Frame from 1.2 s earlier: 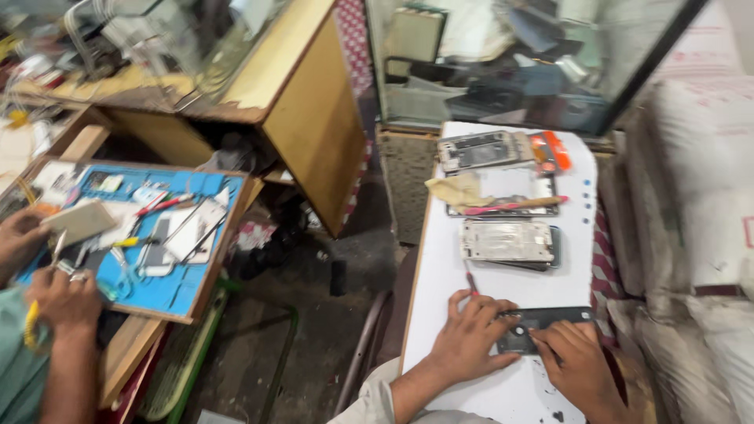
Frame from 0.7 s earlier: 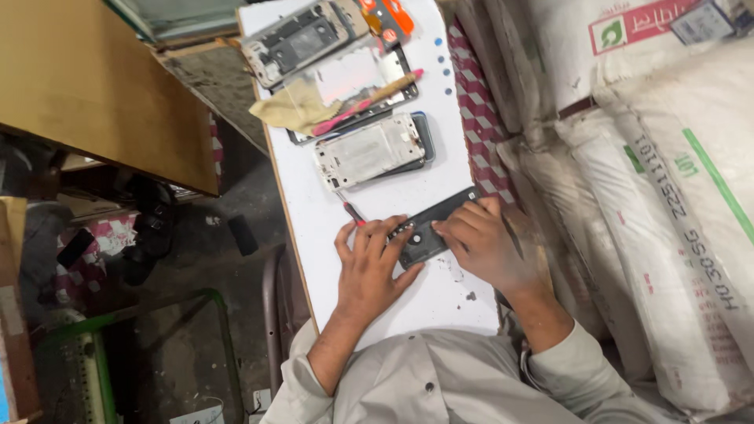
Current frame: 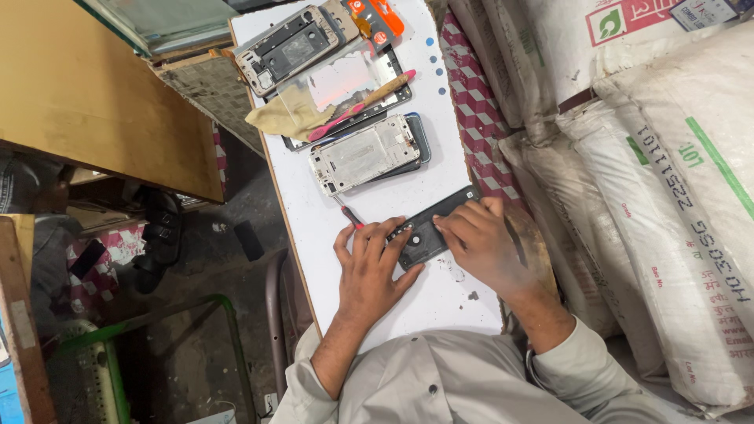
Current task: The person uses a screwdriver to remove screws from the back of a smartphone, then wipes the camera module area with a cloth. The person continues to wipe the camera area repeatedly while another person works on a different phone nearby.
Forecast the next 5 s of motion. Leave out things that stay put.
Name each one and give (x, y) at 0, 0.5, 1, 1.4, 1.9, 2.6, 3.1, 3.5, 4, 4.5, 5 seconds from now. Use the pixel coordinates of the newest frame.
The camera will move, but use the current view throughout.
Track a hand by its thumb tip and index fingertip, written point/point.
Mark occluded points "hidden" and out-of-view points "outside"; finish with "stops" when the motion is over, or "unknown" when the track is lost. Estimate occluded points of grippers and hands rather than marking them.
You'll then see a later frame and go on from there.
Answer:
left hand: (419, 271)/(406, 233) (420, 272)/(407, 234) (417, 271)/(391, 220) (419, 271)/(396, 221) stops
right hand: (438, 230)/(434, 224) (431, 235)/(430, 233) (425, 241)/(424, 235) (425, 239)/(422, 234) (424, 239)/(422, 231) (420, 242)/(422, 238) (415, 244)/(418, 241) stops

